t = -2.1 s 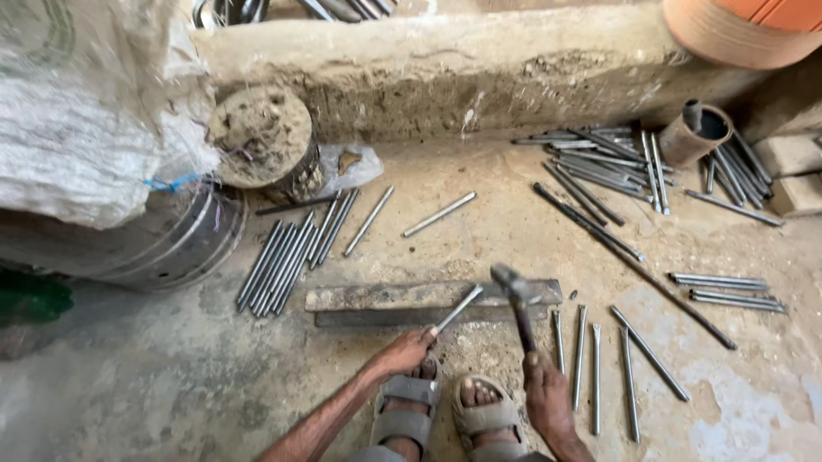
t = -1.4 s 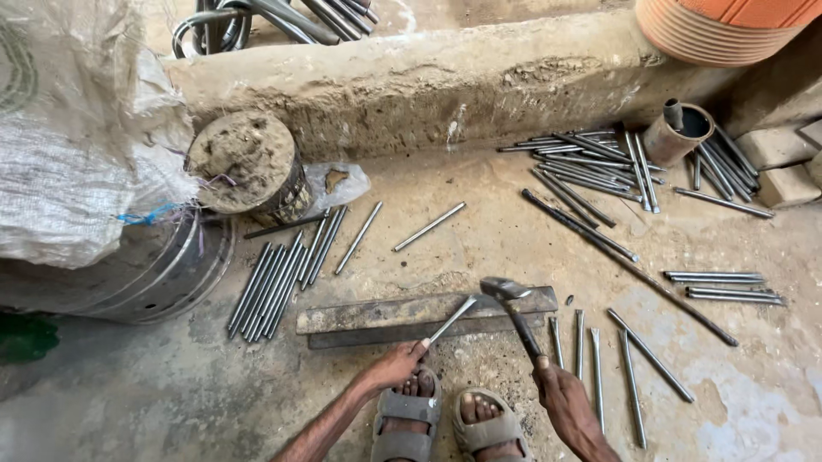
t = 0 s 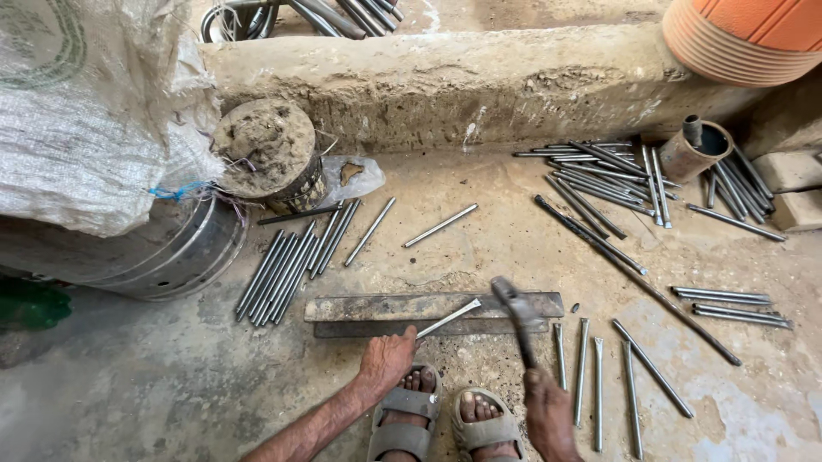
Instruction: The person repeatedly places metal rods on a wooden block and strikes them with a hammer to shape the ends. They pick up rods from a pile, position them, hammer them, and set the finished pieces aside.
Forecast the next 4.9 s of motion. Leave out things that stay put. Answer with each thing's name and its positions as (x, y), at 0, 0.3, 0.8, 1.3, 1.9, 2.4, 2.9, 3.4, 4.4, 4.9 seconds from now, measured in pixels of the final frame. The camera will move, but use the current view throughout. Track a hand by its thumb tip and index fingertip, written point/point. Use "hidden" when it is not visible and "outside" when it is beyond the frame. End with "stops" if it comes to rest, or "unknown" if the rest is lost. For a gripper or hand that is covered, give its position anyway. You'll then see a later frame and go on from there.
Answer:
claw hammer with dark handle: (523, 336) (541, 333) (526, 339) (525, 336) (524, 336) (526, 341) (507, 345) (539, 336) (512, 342) (510, 340)
steel rod with flattened end: (441, 322) (440, 324) (435, 333) (413, 310) (410, 320) (441, 324) (438, 322) (439, 324) (392, 353) (428, 334)
left hand: (409, 342)/(405, 341) (409, 346)/(403, 347) (420, 360)/(422, 360) (403, 344)/(408, 350) (405, 344)/(404, 348) (413, 345)/(400, 340) (408, 335)/(396, 331) (405, 336)/(397, 334) (395, 353)/(386, 348) (412, 347)/(403, 345)
right hand: (536, 370)/(526, 372) (554, 366)/(542, 393) (536, 363)/(537, 366) (533, 352)/(535, 353) (530, 353)/(530, 354) (539, 370)/(530, 395) (522, 370)/(517, 388) (543, 372)/(537, 385) (522, 368)/(521, 371) (522, 363)/(517, 375)

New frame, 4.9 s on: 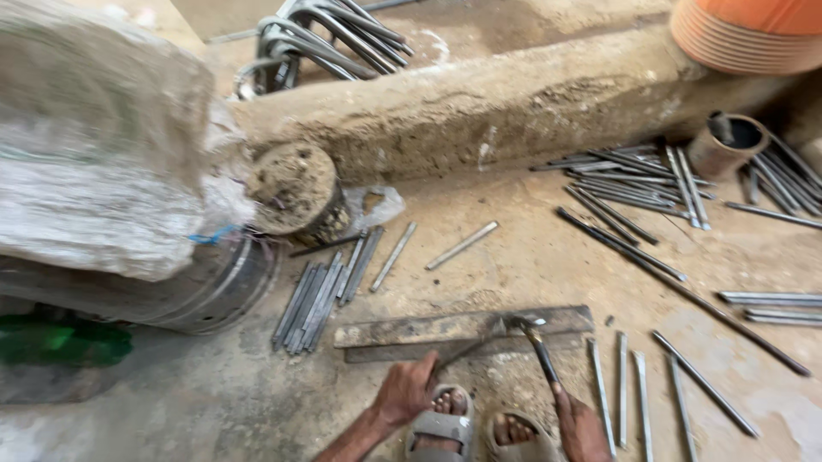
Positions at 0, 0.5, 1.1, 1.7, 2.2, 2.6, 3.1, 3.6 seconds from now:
claw hammer with dark handle: (545, 359) (547, 360) (562, 345) (539, 360) (545, 365) (532, 371) stops
steel rod with flattened end: (457, 355) (468, 342) (468, 339) (466, 338) (447, 356) (457, 379) (481, 392) (627, 389)
left hand: (441, 369)/(433, 368) (442, 354)/(429, 351) (437, 349)/(426, 344) (431, 354)/(421, 350) (437, 369)/(436, 370) (459, 418)/(445, 397) (473, 406)/(469, 400) (481, 434)/(474, 413)
right hand: (560, 384)/(557, 396) (567, 393)/(563, 425) (583, 389)/(575, 419) (562, 389)/(563, 399) (559, 399)/(565, 400) (539, 401)/(550, 399) (488, 407)/(494, 376) (608, 391)/(610, 399)

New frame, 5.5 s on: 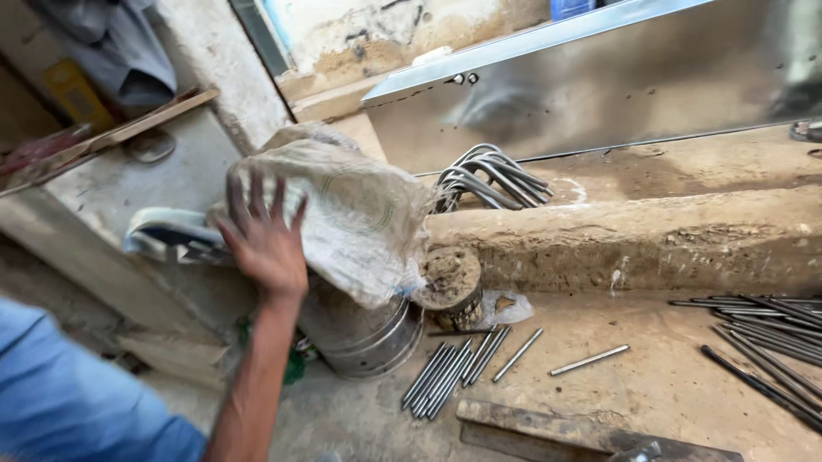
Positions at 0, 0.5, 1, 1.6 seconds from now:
claw hammer with dark handle: (645, 457) (645, 457) (645, 457) outside
left hand: (235, 235)/(252, 189) (119, 178)/(146, 126) (348, 296)/(359, 270) (517, 383)/(504, 367)

